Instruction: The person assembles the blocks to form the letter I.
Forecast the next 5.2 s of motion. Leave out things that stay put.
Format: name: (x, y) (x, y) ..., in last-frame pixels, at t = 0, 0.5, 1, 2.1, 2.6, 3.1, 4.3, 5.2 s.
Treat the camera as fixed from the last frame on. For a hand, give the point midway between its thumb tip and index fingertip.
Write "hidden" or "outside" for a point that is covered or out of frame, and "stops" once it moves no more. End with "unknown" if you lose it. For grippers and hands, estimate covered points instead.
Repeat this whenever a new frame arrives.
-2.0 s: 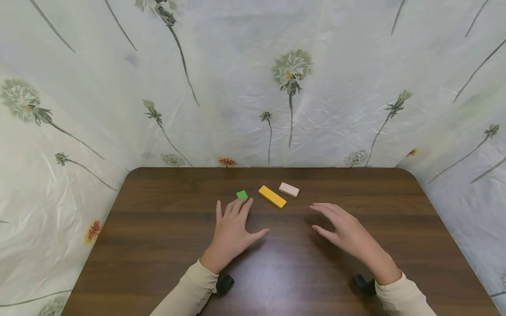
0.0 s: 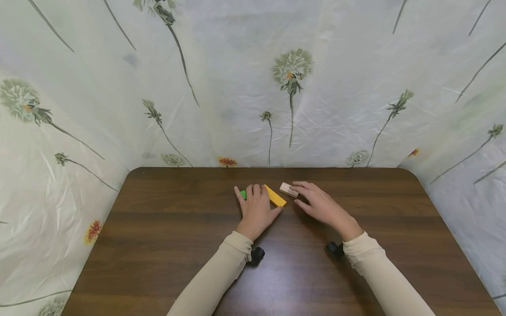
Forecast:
long yellow block: (274, 196) (273, 196) (274, 197) (274, 197) (274, 197) (274, 198) (263, 222) (262, 228)
left hand: (282, 195) (282, 194) (282, 195) (282, 196) (283, 197) (282, 197) (272, 220) (271, 225)

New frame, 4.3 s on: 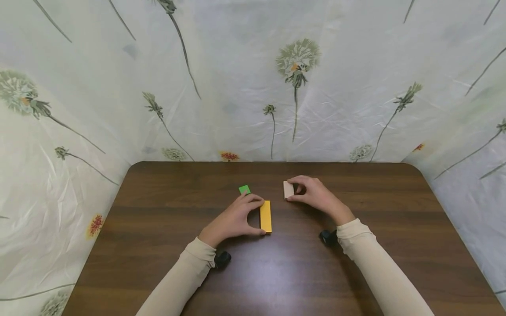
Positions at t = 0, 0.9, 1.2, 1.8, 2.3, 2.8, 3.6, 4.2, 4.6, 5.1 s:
plain wooden block: (289, 190) (289, 190) (288, 190) (289, 189) (289, 190) (290, 190) (288, 191) (277, 205) (269, 227) (267, 245)
right hand: (295, 189) (295, 190) (296, 189) (297, 189) (297, 190) (297, 190) (295, 190) (286, 206) (279, 226) (277, 242)

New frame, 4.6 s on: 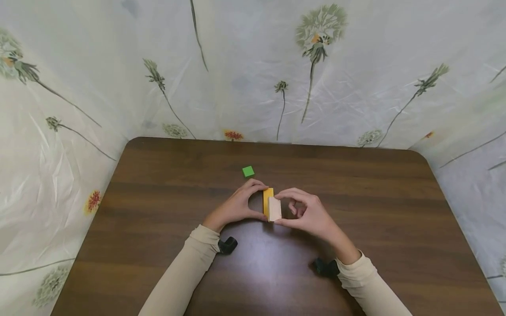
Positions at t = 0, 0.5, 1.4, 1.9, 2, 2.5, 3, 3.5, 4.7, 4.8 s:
plain wooden block: (274, 209) (272, 226) (269, 235) stops
right hand: (285, 209) (281, 224) (278, 233) stops

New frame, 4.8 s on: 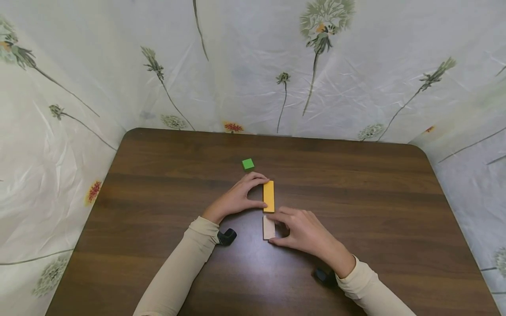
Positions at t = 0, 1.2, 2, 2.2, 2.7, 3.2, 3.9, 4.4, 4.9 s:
right hand: (277, 226) (278, 226) (278, 226) (278, 225) (278, 225) (279, 226) (279, 227) (283, 214) (287, 187)

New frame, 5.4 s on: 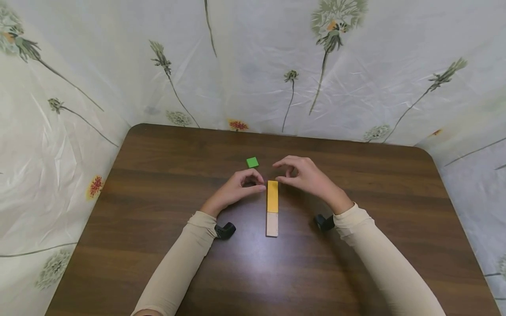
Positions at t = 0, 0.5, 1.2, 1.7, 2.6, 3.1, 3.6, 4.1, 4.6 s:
small green block: (252, 162) (252, 162) (252, 162) (252, 162) (253, 162) (253, 164) (259, 166) (265, 169) (270, 171)
right hand: (284, 173) (276, 165) (263, 161) (263, 163) (264, 163) (265, 164) (270, 167) (276, 170) (280, 171)

